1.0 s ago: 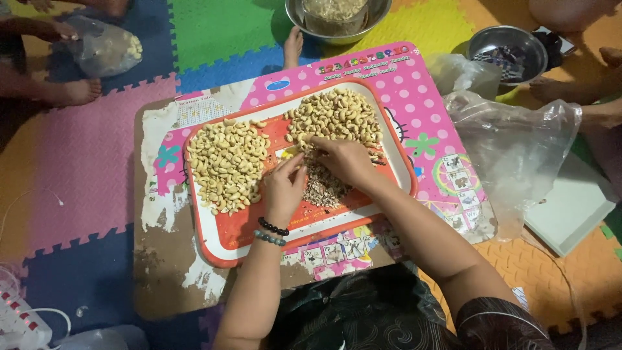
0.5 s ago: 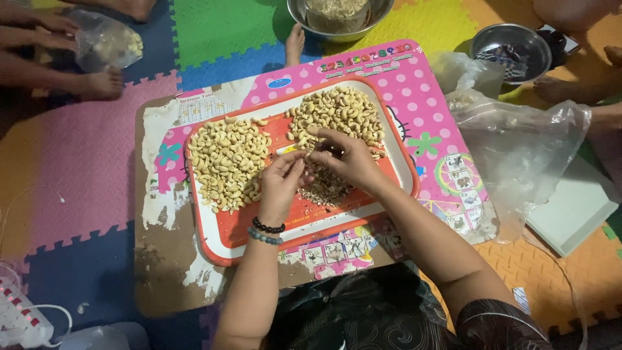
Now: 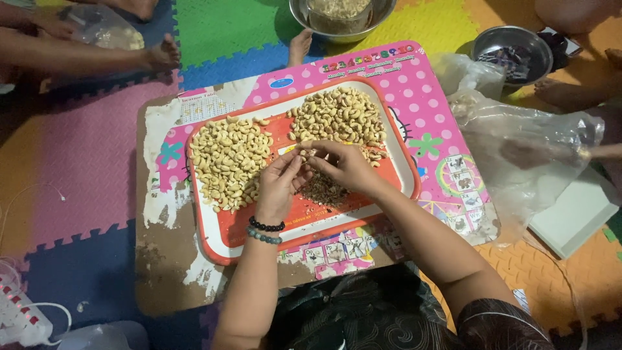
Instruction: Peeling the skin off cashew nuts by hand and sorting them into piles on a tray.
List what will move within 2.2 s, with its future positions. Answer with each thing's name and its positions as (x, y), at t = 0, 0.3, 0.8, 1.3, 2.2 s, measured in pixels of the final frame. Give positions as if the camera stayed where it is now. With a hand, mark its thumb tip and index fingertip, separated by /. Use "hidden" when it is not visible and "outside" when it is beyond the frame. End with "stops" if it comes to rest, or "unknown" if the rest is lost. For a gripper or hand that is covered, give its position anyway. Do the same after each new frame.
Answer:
right hand: (307, 162)/(304, 147) (308, 163)/(303, 150) (314, 159)/(308, 149) (310, 164)/(307, 151) (316, 152)/(312, 141)

